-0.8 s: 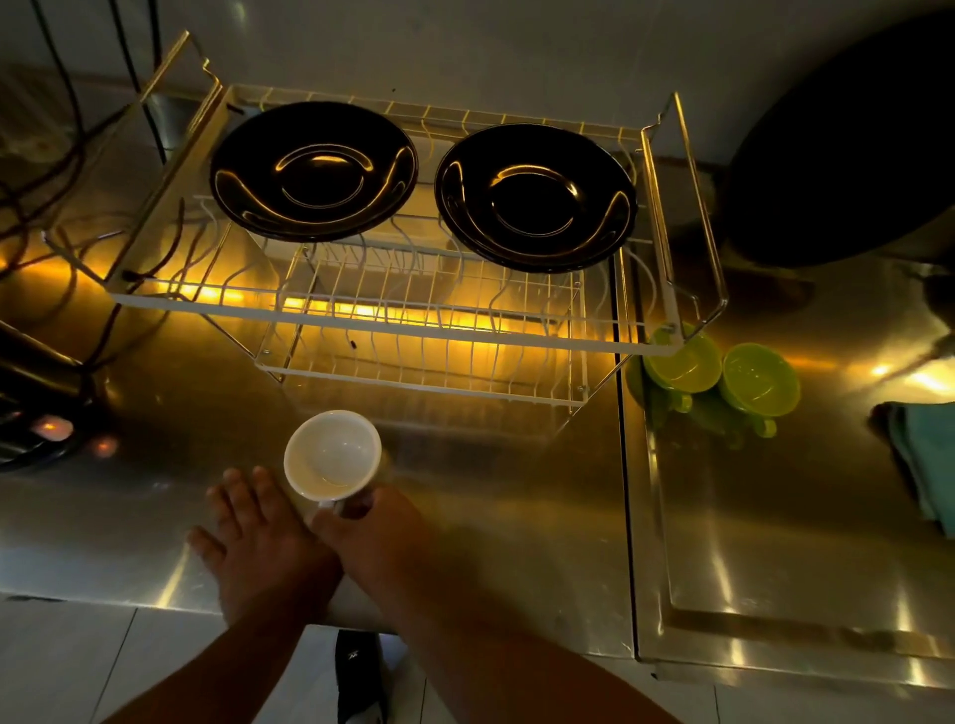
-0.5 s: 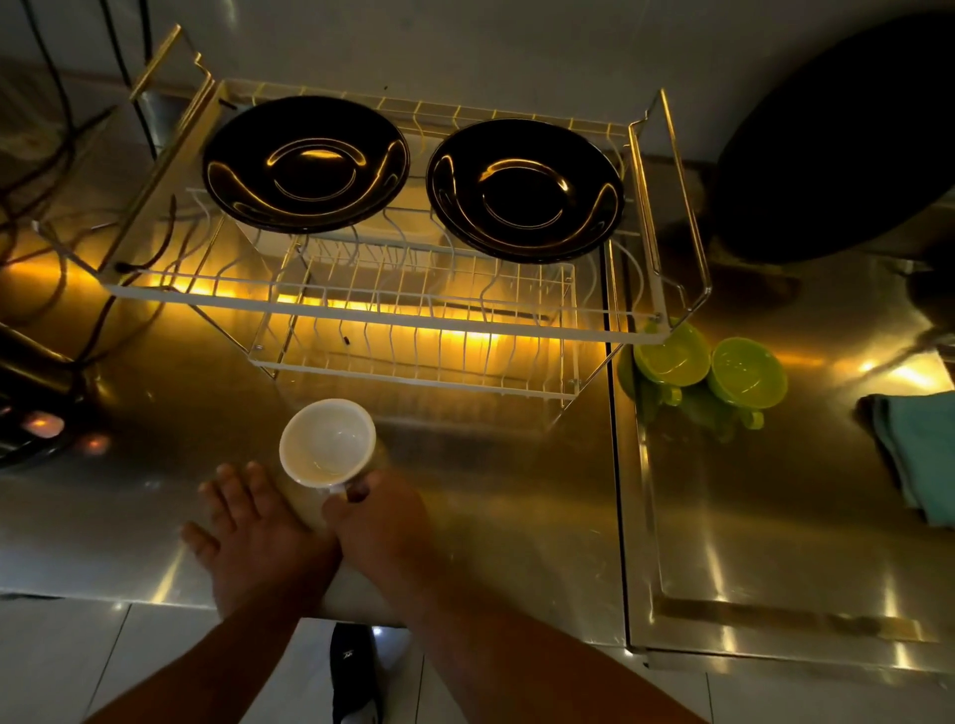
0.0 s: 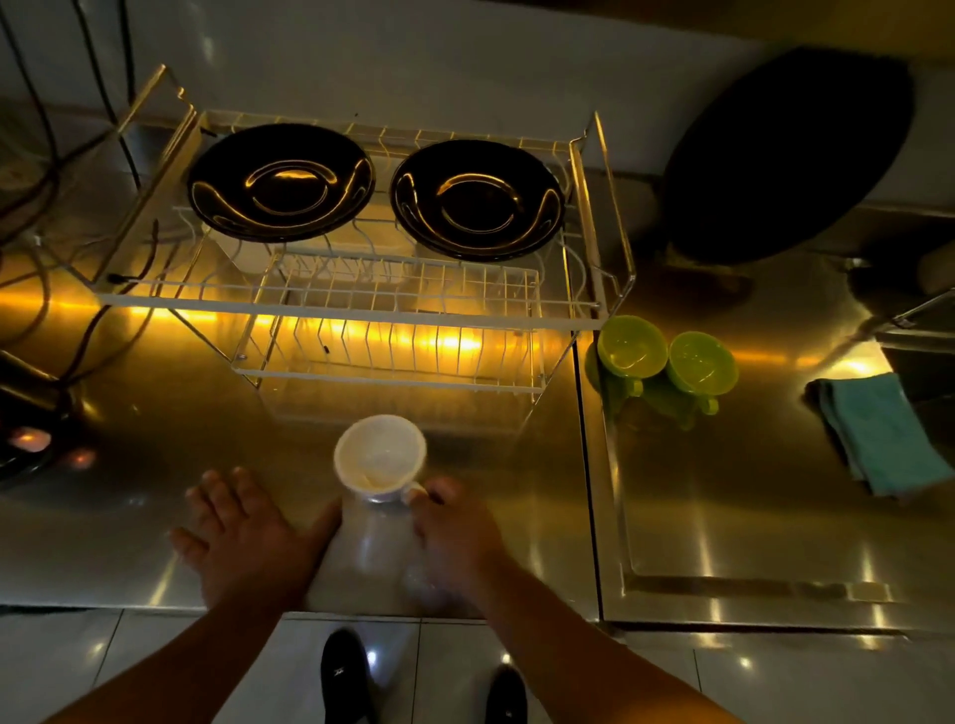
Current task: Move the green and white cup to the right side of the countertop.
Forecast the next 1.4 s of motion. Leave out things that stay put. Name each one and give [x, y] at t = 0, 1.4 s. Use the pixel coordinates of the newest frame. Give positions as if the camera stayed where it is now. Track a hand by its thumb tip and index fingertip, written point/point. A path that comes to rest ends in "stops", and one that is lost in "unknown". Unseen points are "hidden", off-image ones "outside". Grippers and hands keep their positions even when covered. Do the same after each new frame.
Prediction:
white cup: [379, 458] [787, 374]
left hand: [328, 496]/[236, 476] [595, 483]/[573, 425]
right hand: [408, 489]/[404, 510] [792, 407]/[780, 416]

